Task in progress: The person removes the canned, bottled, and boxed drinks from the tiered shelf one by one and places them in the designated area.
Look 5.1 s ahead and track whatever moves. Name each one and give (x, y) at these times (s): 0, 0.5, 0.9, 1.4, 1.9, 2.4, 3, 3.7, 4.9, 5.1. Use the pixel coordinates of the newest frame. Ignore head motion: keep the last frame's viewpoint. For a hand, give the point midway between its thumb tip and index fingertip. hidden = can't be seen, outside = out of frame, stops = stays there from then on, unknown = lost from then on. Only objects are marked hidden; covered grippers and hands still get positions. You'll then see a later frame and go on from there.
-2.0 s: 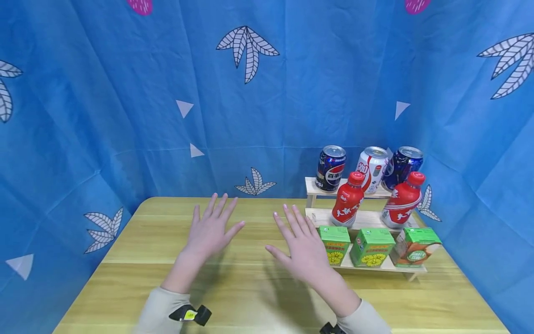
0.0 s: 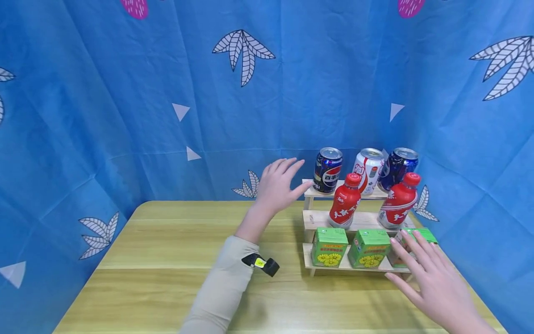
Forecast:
dark blue Pepsi can: (327, 171) (327, 171) (327, 171) (327, 171) (327, 171) (327, 170) (326, 170) (317, 167) (284, 171) (272, 174)
left hand: (309, 172) (318, 169) (321, 168) (324, 167) (328, 165) (329, 164) (328, 163) (320, 160) (286, 165) (274, 167)
right hand: (389, 256) (408, 271) (406, 278) (411, 281) stops

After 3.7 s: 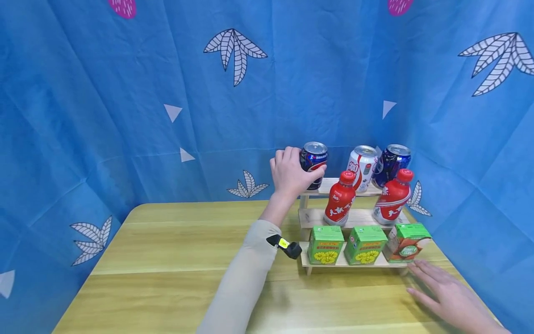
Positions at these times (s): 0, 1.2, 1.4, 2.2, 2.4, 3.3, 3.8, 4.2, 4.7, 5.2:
dark blue Pepsi can: (312, 166) (279, 171) (267, 174) (238, 188) (230, 192) (207, 208) (203, 214) stops
left hand: (315, 159) (281, 165) (269, 166) (240, 183) (233, 187) (210, 203) (206, 209) stops

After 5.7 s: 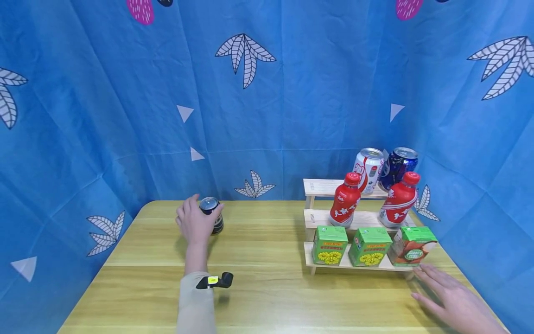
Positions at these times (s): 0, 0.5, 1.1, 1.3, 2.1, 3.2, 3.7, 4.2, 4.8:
left hand: (215, 199) (231, 186) (257, 168) (269, 163) (324, 154) (370, 158) (370, 159) (370, 160) (366, 152)

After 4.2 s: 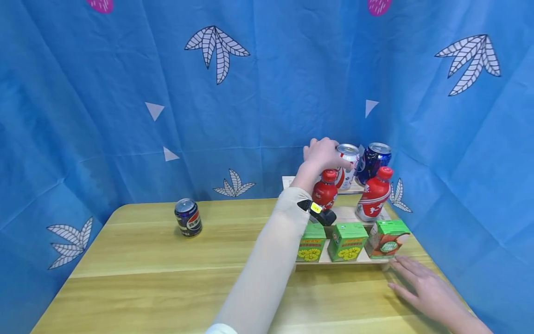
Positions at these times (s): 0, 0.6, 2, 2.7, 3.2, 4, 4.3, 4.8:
white and red Diet Coke can: (345, 167) (339, 161) (304, 152) (282, 158) (265, 168) (243, 186) (237, 194) (228, 206)
left hand: (347, 156) (342, 149) (308, 141) (285, 146) (268, 157) (246, 176) (240, 184) (232, 196)

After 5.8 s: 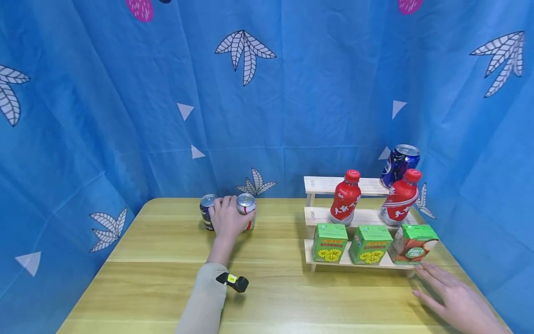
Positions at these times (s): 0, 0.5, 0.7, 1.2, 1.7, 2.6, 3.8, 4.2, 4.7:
left hand: (249, 204) (245, 205) (245, 205) (244, 202) (251, 199) (288, 179) (339, 156) (356, 151) (378, 149)

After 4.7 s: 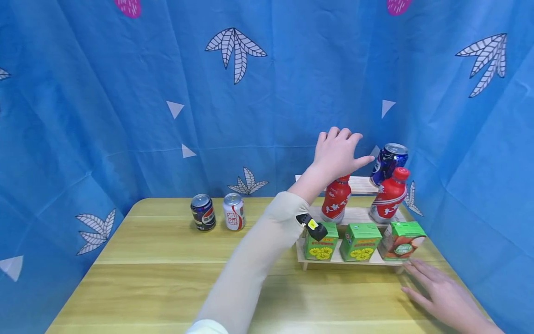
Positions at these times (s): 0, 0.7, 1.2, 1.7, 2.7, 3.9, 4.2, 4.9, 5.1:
shiny blue Pepsi can: (389, 165) (389, 165) (389, 165) (388, 166) (388, 166) (375, 153) (366, 149) (335, 145) (327, 146)
left hand: (368, 148) (388, 149) (393, 153) (394, 159) (394, 160) (384, 146) (375, 139) (341, 134) (333, 136)

